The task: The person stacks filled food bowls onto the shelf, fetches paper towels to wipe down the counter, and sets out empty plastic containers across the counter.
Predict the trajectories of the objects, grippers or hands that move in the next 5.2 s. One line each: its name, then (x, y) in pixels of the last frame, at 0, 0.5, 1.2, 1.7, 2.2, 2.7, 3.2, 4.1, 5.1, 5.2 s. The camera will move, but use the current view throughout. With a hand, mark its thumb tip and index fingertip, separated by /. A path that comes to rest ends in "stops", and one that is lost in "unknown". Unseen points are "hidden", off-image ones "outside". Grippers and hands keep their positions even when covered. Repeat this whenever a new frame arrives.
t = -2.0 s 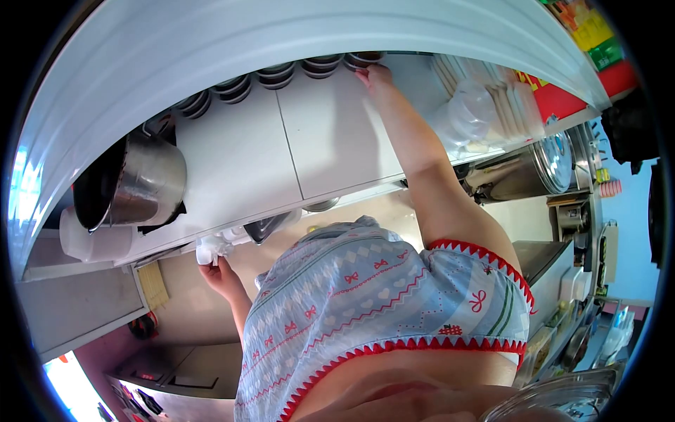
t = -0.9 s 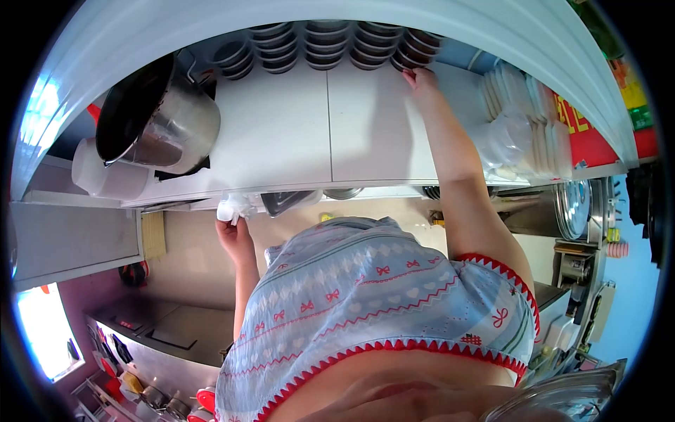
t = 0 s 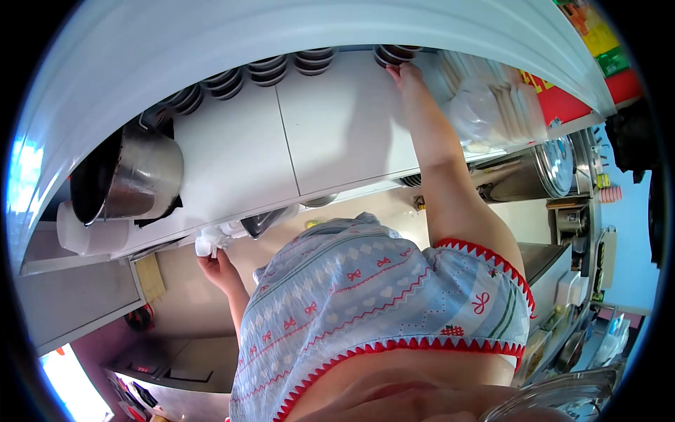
stack of filled lidded bowls: (395, 54) (406, 42) stops
crumpled white paper towel: (211, 241) (212, 232) (408, 78) (416, 84) (425, 92) (438, 102) (446, 96) (482, 298) hidden hidden
left hand: (218, 247)/(207, 242) (220, 238)/(208, 231) (283, 175)/(266, 154) outside (121, 330)/(131, 351) (250, 244)/(254, 228) (427, 103)/(429, 80) (455, 281)/(467, 269) (476, 188)/(478, 174) (473, 166)/(471, 148)
right hand: (401, 64)/(398, 60) (386, 70)/(383, 69) (400, 92)/(415, 76) (296, 151)/(292, 148) (166, 210)/(147, 200) (454, 163)/(473, 153) (488, 171)/(495, 159) (464, 292)/(470, 283) (535, 230)/(534, 219) (532, 197)/(530, 185)

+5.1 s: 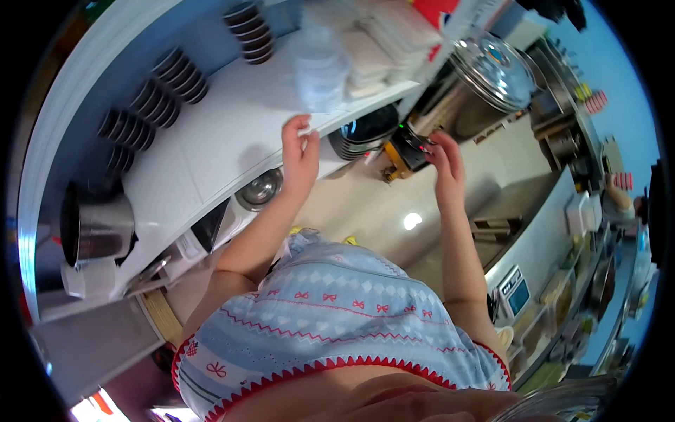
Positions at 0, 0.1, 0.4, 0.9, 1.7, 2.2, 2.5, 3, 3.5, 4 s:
crumpled white paper towel: hidden hidden hidden hidden hidden (450, 392) (452, 376) (411, 237) (223, 99) (139, 216)
clear round plastic container: hidden hidden hidden (205, 170) (182, 223) (322, 251) (382, 270) (305, 266) (162, 301) (147, 305)
left hand: (313, 132)/(308, 118) (299, 112)/(290, 97) (292, 51)/(290, 41) (196, 181)/(188, 165) (166, 218)/(181, 202) (308, 221)/(326, 217) (369, 244)/(378, 238) (279, 242)/(301, 234) (149, 298)/(164, 279) (136, 300)/(148, 281)
right hand: (439, 149)/(435, 135) (406, 109)/(405, 98) (335, 46)/(344, 34) (237, 157)/(234, 143) (210, 180)/(210, 179) (449, 363)/(454, 367) (448, 370)/(458, 373) (415, 253)/(422, 240) (230, 108)/(228, 98) (168, 215)/(157, 215)

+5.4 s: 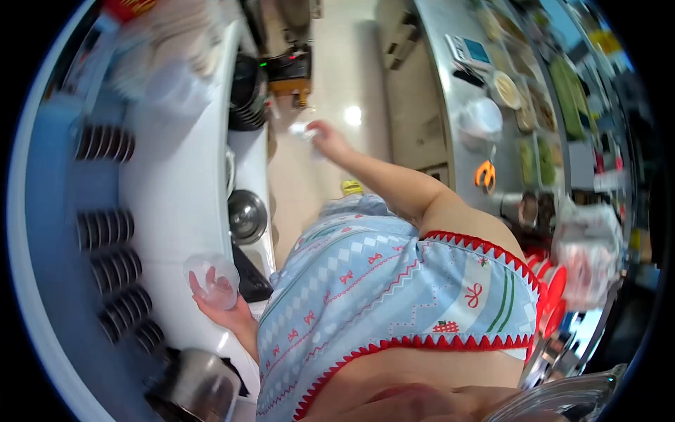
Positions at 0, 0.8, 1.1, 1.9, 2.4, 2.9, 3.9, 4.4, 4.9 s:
clear round plastic container: (213, 281) (272, 174) (266, 211) (174, 318) (168, 323) stops
clear round plastic container: hidden hidden hidden hidden hidden hidden hidden (163, 187) (200, 328)
left hand: (193, 296)/(191, 273) (249, 190)/(239, 176) (251, 242)/(243, 225) (178, 329)/(176, 333) (188, 309)/(182, 311) (159, 114)/(161, 120) (157, 127)/(149, 135) (168, 209)/(154, 210) (209, 338)/(212, 343)
right hand: (313, 142)/(308, 131) (357, 107)/(348, 97) (260, 189)/(245, 186) (151, 271)/(156, 266) (150, 228)/(145, 228) (173, 70)/(173, 51) (166, 88)/(148, 66) (162, 96)/(151, 90) (169, 98)/(151, 83)

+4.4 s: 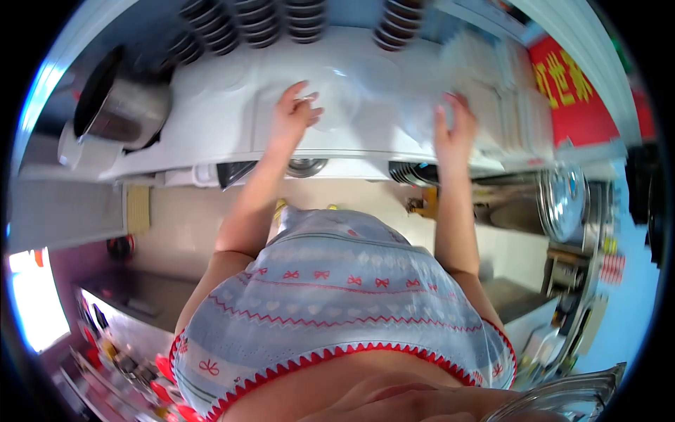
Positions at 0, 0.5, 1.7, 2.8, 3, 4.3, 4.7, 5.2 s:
clear round plastic container: (329, 98) (181, 122) stops
clear round plastic container: hidden hidden hidden (463, 106) (400, 107) (260, 66) stops
clear round plastic container: hidden hidden hidden hidden hidden (460, 95) (277, 104) (258, 103)
left hand: (303, 108)/(303, 87) (170, 134)/(166, 135) (208, 141)/(213, 127) (307, 146)/(316, 140) (322, 138)/(325, 119) (296, 143)/(302, 132) (265, 133)/(275, 123) (266, 141)/(274, 124)
right hand: (435, 113)/(446, 97) (432, 112)/(454, 90) (235, 79)/(251, 65) (441, 106)/(469, 88) (399, 105)/(398, 94) (440, 96)/(467, 82) (347, 106)/(348, 95) (356, 94)/(371, 71)

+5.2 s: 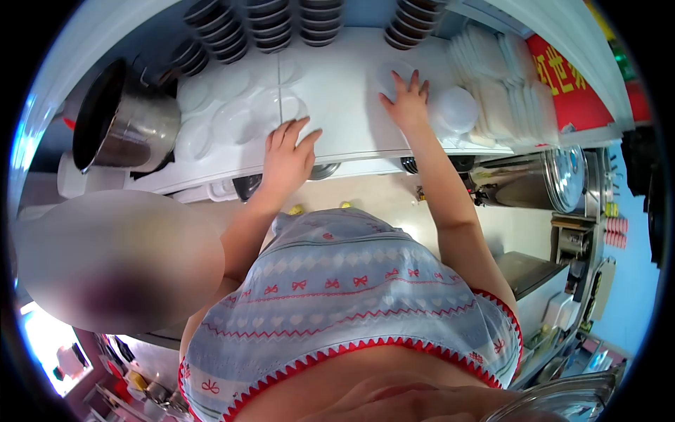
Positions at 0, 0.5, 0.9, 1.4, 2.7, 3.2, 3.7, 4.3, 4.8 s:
tall stack of clear plastic containers: (451, 112) (451, 112) (451, 112) (448, 113) (348, 166) (305, 194) (301, 199) (301, 193) (312, 194)
short stack of clear plastic containers: (399, 80) (382, 81) (498, 99) (493, 106) stops
clear round plastic container: hidden hidden hidden hidden hidden (321, 169) (350, 82) (321, 62) (321, 62)
left hand: (309, 150)/(317, 132) (344, 154)/(351, 140) (400, 134)/(405, 123) (417, 131)/(415, 117) (312, 162)/(314, 141) (260, 184)/(284, 158) (257, 183)/(284, 161) (256, 178)/(283, 156) (272, 174)/(301, 152)
right hand: (383, 96)/(395, 73) (372, 108)/(394, 72) (483, 111)/(509, 94) (474, 113)/(490, 97) (367, 178)/(366, 143) (332, 197)/(317, 146) (372, 58)/(356, 70) (309, 158)/(301, 125) (344, 190)/(334, 127)

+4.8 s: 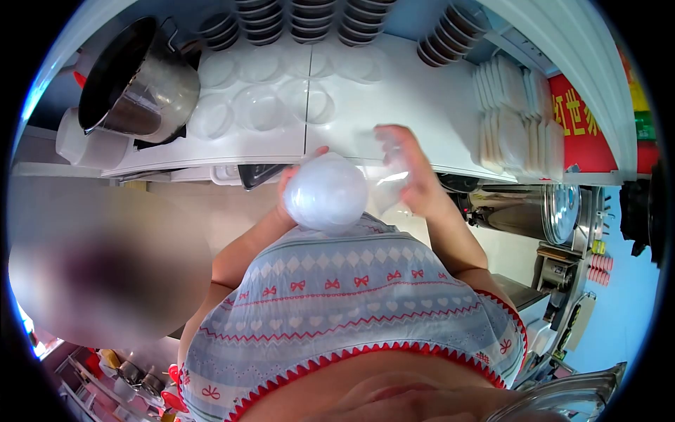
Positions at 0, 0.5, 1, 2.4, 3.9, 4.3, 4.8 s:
tall stack of clear plastic containers: (326, 193) (319, 192) (320, 190) (335, 193) (343, 186) (344, 189) (366, 193)
clear round plastic container: (388, 177) (382, 108) (358, 112) stops
clear round plastic container: hidden hidden hidden hidden (435, 127) (419, 117) (422, 115)
left hand: (298, 167)/(328, 150) (288, 167)/(319, 151) (288, 167)/(322, 154) (308, 169)/(338, 153) (317, 158)/(350, 155) (321, 162)/(353, 155) (348, 161)/(376, 159)
right hand: (381, 198)/(378, 134) (400, 110)/(404, 95) (381, 135)/(385, 118) (415, 87)/(445, 73) (432, 142)/(457, 116) (422, 145)/(447, 123) (394, 227)/(399, 171)

